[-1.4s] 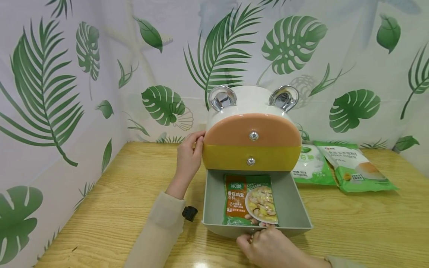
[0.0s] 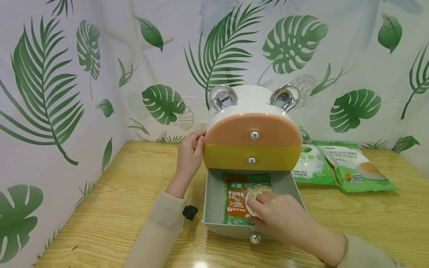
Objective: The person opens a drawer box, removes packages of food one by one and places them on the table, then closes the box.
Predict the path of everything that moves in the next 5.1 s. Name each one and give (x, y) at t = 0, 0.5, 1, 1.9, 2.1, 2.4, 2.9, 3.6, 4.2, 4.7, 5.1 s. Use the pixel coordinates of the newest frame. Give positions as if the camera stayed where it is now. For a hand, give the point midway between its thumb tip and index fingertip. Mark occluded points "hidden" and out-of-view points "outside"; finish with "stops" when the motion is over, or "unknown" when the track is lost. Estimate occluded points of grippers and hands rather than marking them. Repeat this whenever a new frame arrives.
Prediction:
orange and green soup mix packet: (250, 200) (250, 200) (250, 200) (250, 200) (249, 200) (250, 200) (250, 198) (250, 192) (253, 195) (265, 189) (289, 178)
right hand: (255, 206) (256, 204) (256, 205) (252, 207) (252, 207) (251, 206) (259, 211) (259, 193) (267, 188) (280, 181) (305, 172)

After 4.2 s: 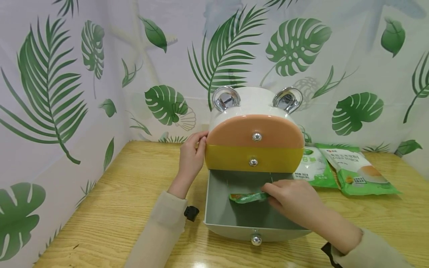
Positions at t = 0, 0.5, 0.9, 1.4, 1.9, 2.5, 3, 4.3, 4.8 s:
orange and green soup mix packet: (255, 197) (268, 190) (292, 180) (326, 179) (341, 190) (351, 198) (345, 214) (331, 216) (333, 217)
right hand: (269, 190) (282, 183) (307, 174) (343, 175) (357, 186) (367, 192) (348, 205) (333, 224) (310, 207)

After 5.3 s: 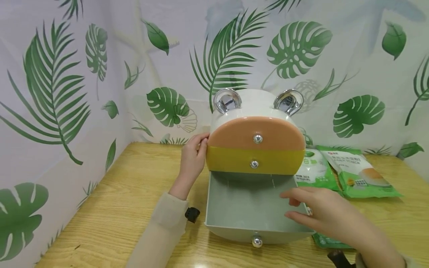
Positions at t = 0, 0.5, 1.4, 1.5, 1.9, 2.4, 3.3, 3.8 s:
gray-green drawer with silver knob: (257, 208) (257, 208) (257, 208) (257, 208) (257, 203) (257, 197) (252, 187) (250, 181)
right hand: (283, 202) (270, 223) (260, 252) (260, 252) (258, 240) (256, 226) (252, 194) (253, 188)

